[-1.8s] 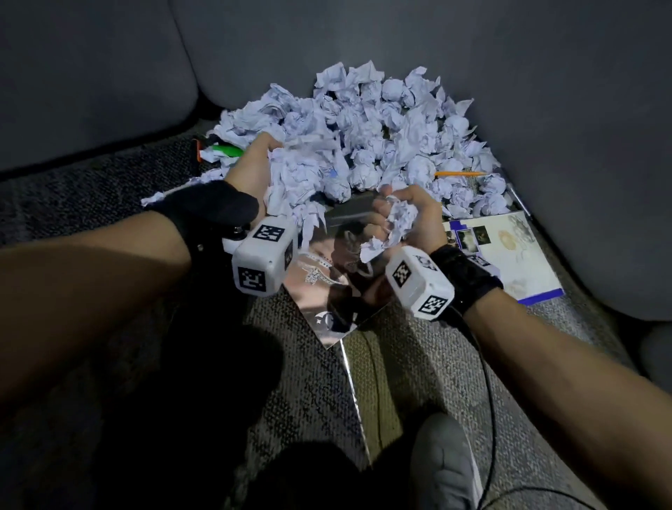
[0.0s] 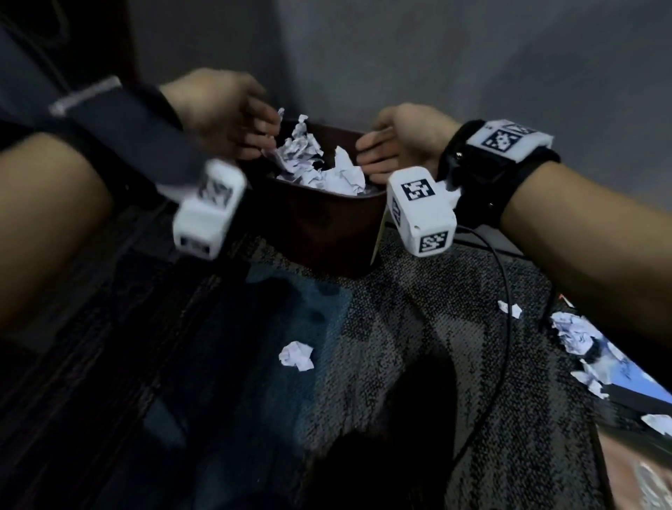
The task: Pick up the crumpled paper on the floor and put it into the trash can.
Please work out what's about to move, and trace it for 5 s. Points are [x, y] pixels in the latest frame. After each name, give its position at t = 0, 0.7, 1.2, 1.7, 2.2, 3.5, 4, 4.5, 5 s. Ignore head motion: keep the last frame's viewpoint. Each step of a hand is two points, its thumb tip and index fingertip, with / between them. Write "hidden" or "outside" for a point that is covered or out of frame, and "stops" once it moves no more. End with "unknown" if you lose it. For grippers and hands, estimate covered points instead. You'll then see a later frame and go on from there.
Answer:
bunch of crumpled white paper: [320, 170] [320, 170] [325, 186] [329, 178] [327, 175] hidden hidden hidden hidden
crumpled white paper ball: [296, 355] [299, 142] hidden hidden hidden hidden hidden hidden hidden
left hand: [269, 98]/[280, 126] [291, 147]/[297, 143] unknown
right hand: [370, 127]/[359, 150] [362, 174]/[349, 173] [332, 172]/[342, 200] [342, 154]/[341, 177] [604, 304]/[585, 316] [640, 326]/[657, 332] [596, 302]/[613, 279] [632, 314]/[632, 301] [666, 329]/outside

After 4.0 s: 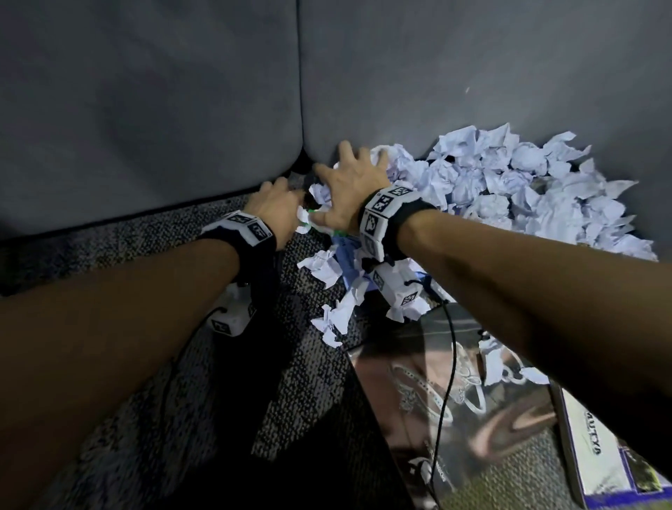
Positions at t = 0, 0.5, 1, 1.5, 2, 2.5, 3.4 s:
handful of white paper scraps: [334, 318] [334, 318] [335, 307] [357, 313] [341, 303] [333, 328] [338, 317]
left hand: [298, 216]/[294, 204] [284, 223]/[290, 208] [340, 283]/[325, 257] [373, 343]/[357, 295] [334, 306]/[341, 283] [328, 344]/[334, 308] [324, 324]/[328, 307]
right hand: [311, 214]/[324, 176] [349, 208]/[349, 191] [366, 217]/[378, 208] [339, 227]/[363, 194] [348, 235]/[371, 201] [331, 217]/[370, 153] [389, 197]/[393, 178]

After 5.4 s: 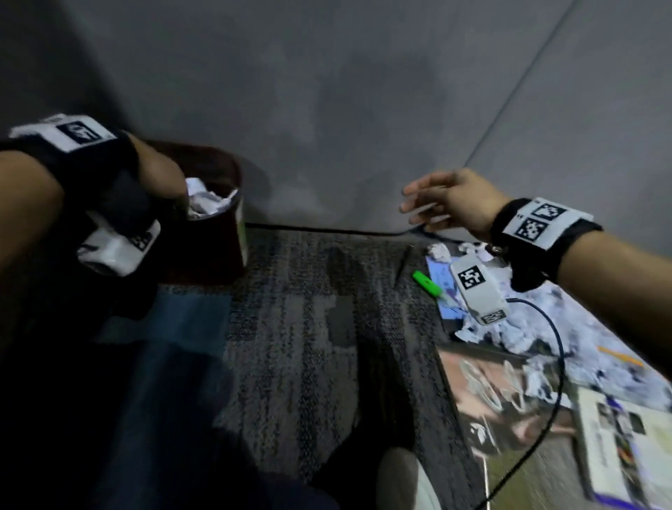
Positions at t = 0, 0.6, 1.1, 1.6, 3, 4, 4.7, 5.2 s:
large bunch of crumpled white paper: [535, 282] [535, 282] [535, 282] [535, 282] [535, 282] [520, 293] [521, 295] [540, 290]
green highlighter: [432, 287] [432, 287] [432, 287] [432, 287] [432, 287] [456, 283] [490, 283] [490, 283]
right hand: [417, 192]/[407, 192] [367, 200]/[354, 201] [404, 204]/[392, 202] [580, 287]/[562, 287] [530, 375]/[555, 336] [497, 314]/[519, 292] [524, 307]/[539, 293] [578, 302]/[593, 285]

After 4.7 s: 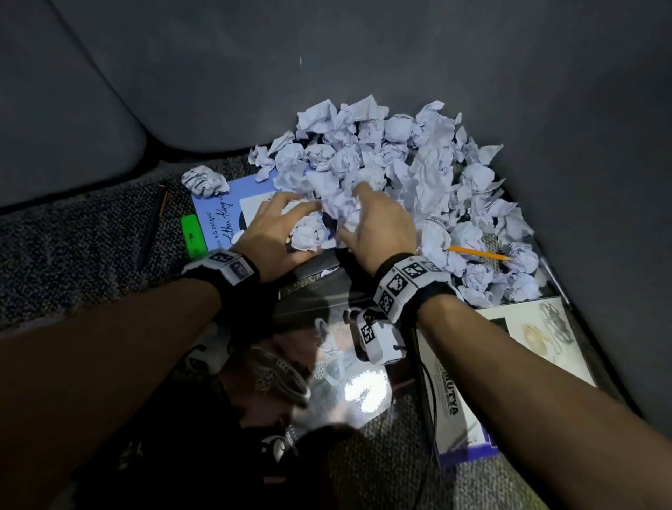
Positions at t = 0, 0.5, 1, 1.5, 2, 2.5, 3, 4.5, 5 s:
large bunch of crumpled white paper: [331, 208] [354, 191] [356, 185] [370, 182] [371, 179] [365, 173] [366, 137] hidden hidden
left hand: [319, 252]/[317, 207] [320, 278]/[316, 234] [351, 225]/[337, 185] [362, 215]/[360, 152] [356, 205]/[347, 167] [334, 193]/[334, 161] [354, 172]/[351, 139] unknown
right hand: [337, 226]/[355, 196] [405, 192]/[427, 156] [377, 203]/[395, 185] [377, 200]/[394, 179] [378, 200]/[392, 181] [377, 199]/[389, 179] [393, 175]/[402, 154] unknown

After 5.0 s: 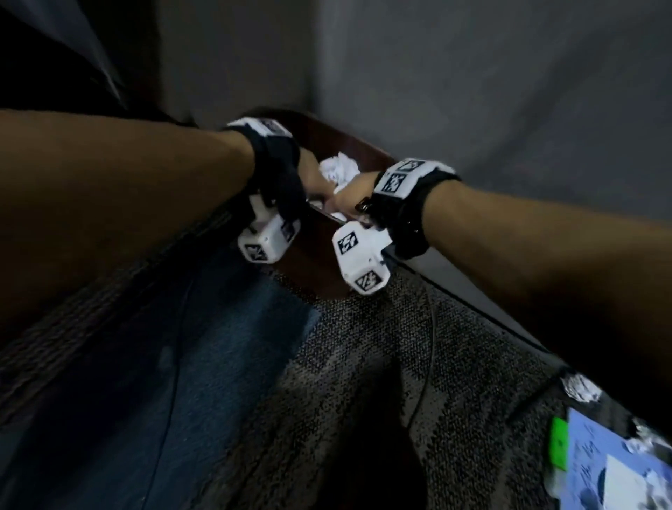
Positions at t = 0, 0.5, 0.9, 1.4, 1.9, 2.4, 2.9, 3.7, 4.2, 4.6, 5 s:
large bunch of crumpled white paper: [385, 180] [337, 174] [333, 180] [325, 176] [318, 185] [320, 178] [329, 188] [329, 188] hidden hidden hidden

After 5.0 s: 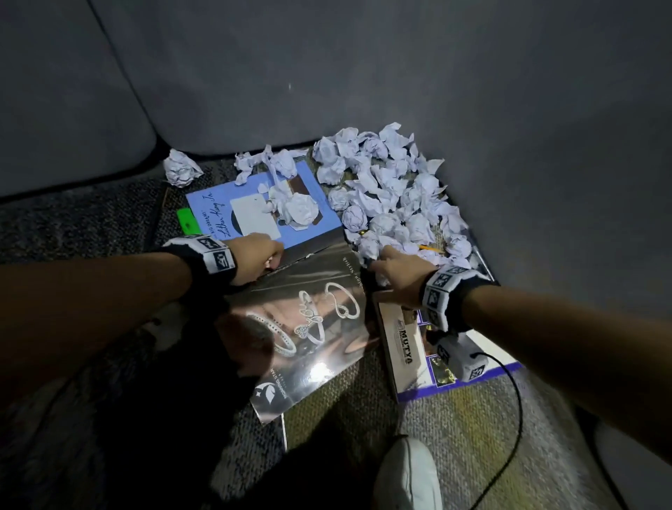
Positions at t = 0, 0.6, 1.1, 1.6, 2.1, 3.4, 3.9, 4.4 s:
bunch of crumpled white paper pieces: [388, 200] [388, 200] [388, 200] [388, 200] [380, 191] [393, 189] [395, 182] [391, 179]
glossy jewelry magazine: [299, 326] [304, 336] [298, 352] stops
left hand: [257, 260]/[270, 266] [298, 307]/[287, 272] [306, 245]/[306, 249] [314, 258]/[322, 253] [292, 196]/[286, 203] [375, 187]/[363, 172] [380, 230]/[371, 203] [380, 191]/[357, 184]
right hand: [374, 299]/[370, 274] [376, 290]/[380, 277] [362, 260]/[357, 241] [350, 260]/[347, 251] [372, 223]/[380, 226] [370, 247]/[384, 212] [406, 201]/[417, 169] [395, 205]/[406, 186]

